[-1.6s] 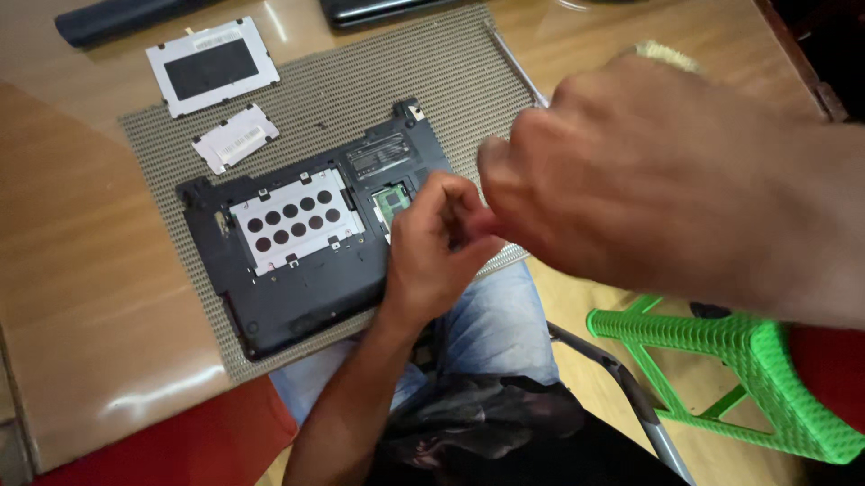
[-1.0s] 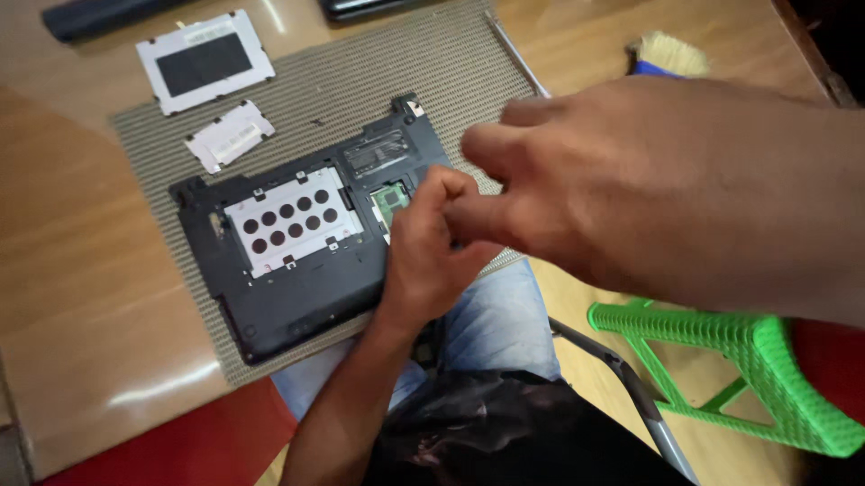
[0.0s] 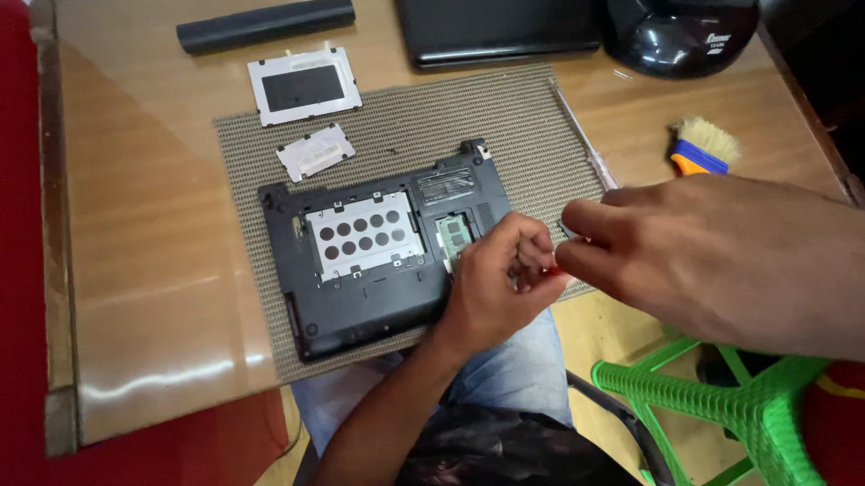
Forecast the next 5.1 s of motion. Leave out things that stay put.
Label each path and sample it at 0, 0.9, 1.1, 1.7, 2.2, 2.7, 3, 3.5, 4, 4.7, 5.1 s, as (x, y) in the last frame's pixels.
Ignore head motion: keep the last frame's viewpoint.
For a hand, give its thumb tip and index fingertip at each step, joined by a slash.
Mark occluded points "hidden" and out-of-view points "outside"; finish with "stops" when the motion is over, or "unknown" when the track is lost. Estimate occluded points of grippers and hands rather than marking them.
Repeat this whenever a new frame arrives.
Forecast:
left hand: (565, 275)/(545, 254) (564, 277)/(547, 252) (572, 281)/(553, 255) (554, 281)/(548, 258) (573, 283)/(553, 249) (553, 280)/(556, 261) (572, 278)/(544, 275) (571, 274)/(553, 273) (566, 271)/(556, 271) (551, 271)/(556, 274) (567, 272)/(570, 250)
right hand: (619, 272)/(601, 274) (618, 268)/(574, 250) (618, 270)/(621, 268) (616, 278)/(582, 271) (623, 269)/(574, 256) (617, 277)/(580, 264) (608, 271)/(612, 273) (620, 274)/(603, 279) (624, 271)/(613, 273) (627, 280)/(583, 274) (579, 274)/(611, 260)

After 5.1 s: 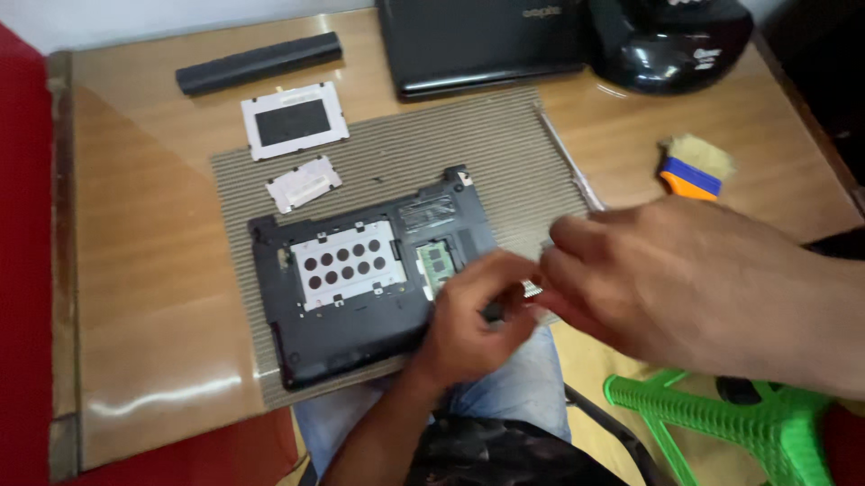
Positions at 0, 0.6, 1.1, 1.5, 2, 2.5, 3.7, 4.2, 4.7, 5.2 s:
red screwdriver: (535, 298) (547, 298) (615, 197) (550, 175) (532, 170) (513, 185) stops
small laptop cover panel: (303, 184) (303, 184) (303, 184) (303, 184) (303, 184) (303, 183) (406, 258) (439, 279) (536, 212) (436, 300)
clear-handled screwdriver: (577, 177) (577, 177) (577, 177) (577, 177) (577, 177) (594, 163) (642, 150) (622, 155) stops
left hand: (537, 300)/(540, 278) (354, 297)/(359, 275) (417, 334)/(407, 314) (423, 349)/(408, 323) (389, 356)/(379, 332) (289, 194)/(275, 176) (373, 253)/(388, 262) (405, 277)/(408, 287) (446, 304)/(418, 234) (449, 337)/(444, 277)
right hand: (546, 304)/(579, 288) (603, 301)/(611, 307) (677, 206)/(667, 184) (593, 189)/(594, 171) (566, 195)/(568, 169) (535, 208)/(537, 192) (652, 170)/(664, 153) (491, 318)/(487, 272) (553, 256)/(570, 233) (462, 343)/(470, 312)

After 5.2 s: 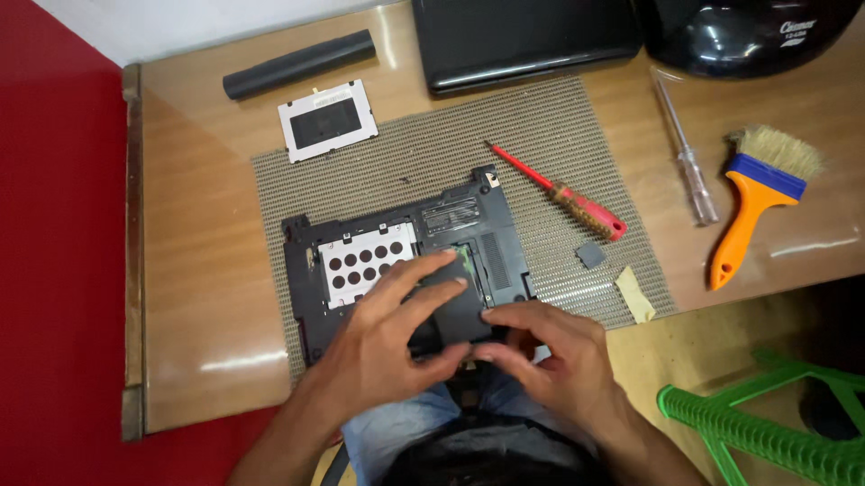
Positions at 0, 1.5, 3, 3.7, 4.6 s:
small laptop cover panel: (456, 304) (463, 283) (462, 274) stops
left hand: (466, 342)/(462, 281) (438, 306)/(472, 275) (473, 315)/(476, 300) (467, 314)/(473, 267) (466, 308)/(466, 275)
right hand: (483, 348)/(492, 316) (507, 296)/(497, 281) (502, 303)/(501, 280) stops

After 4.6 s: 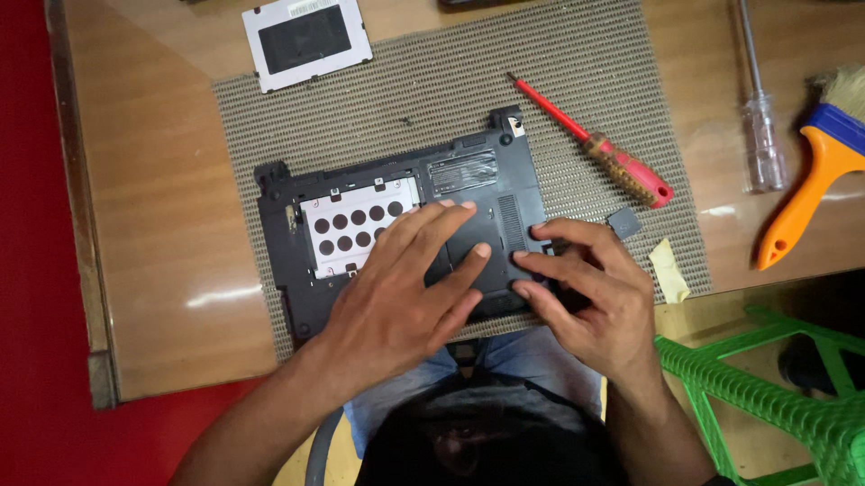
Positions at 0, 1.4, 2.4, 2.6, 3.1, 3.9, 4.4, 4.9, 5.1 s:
large laptop cover panel: (305, 39) (305, 39) (305, 39) (305, 39) (305, 39) (305, 39) (305, 39) (310, 28) (321, 31)
left hand: (478, 286)/(481, 250) (498, 305)/(459, 261) (509, 317)/(464, 262) (509, 322)/(465, 262) (505, 316)/(492, 253) (485, 330)/(491, 292) (480, 340)/(471, 311) (285, 53)/(308, 45) (281, 63)/(300, 59)
right hand: (516, 283)/(520, 254) (451, 219)/(455, 203) (461, 242)/(442, 207) (499, 247)/(474, 203) (542, 250)/(522, 229) (539, 249)/(523, 238) (544, 248)/(528, 235) (549, 239)/(533, 228) (553, 239)/(536, 230)

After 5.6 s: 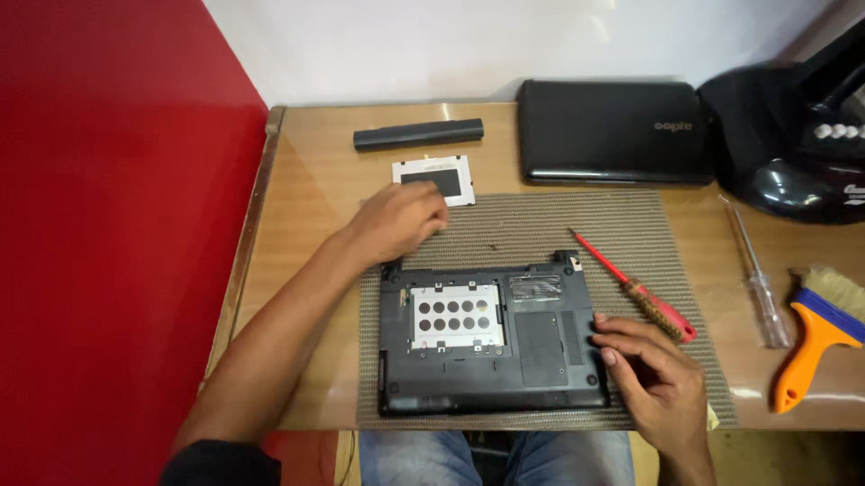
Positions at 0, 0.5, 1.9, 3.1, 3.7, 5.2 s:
large laptop cover panel: (432, 181) (432, 181) (432, 181) (437, 184) (441, 185) (423, 147)
left hand: (445, 223)/(438, 224) (429, 207)/(434, 217) (467, 234)/(459, 235) (414, 177)/(428, 174) (447, 199)/(447, 203) (395, 157)/(397, 166)

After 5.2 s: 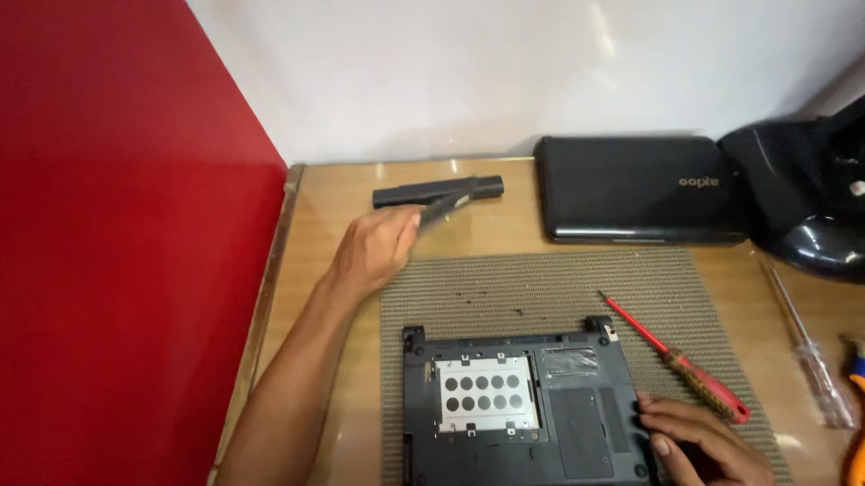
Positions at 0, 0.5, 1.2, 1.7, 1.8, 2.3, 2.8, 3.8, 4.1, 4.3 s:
large laptop cover panel: (441, 209) (462, 202) (455, 185) (456, 187) (456, 190) (422, 238) (426, 266) (421, 255) stops
left hand: (413, 221)/(414, 229) (405, 203)/(429, 204) (403, 204)/(416, 215) (404, 205)/(420, 213) (403, 206)/(417, 213) (383, 223)/(389, 239) (404, 254)/(382, 247) (472, 299)/(467, 306) (459, 293)/(464, 292) (448, 272)/(447, 282)

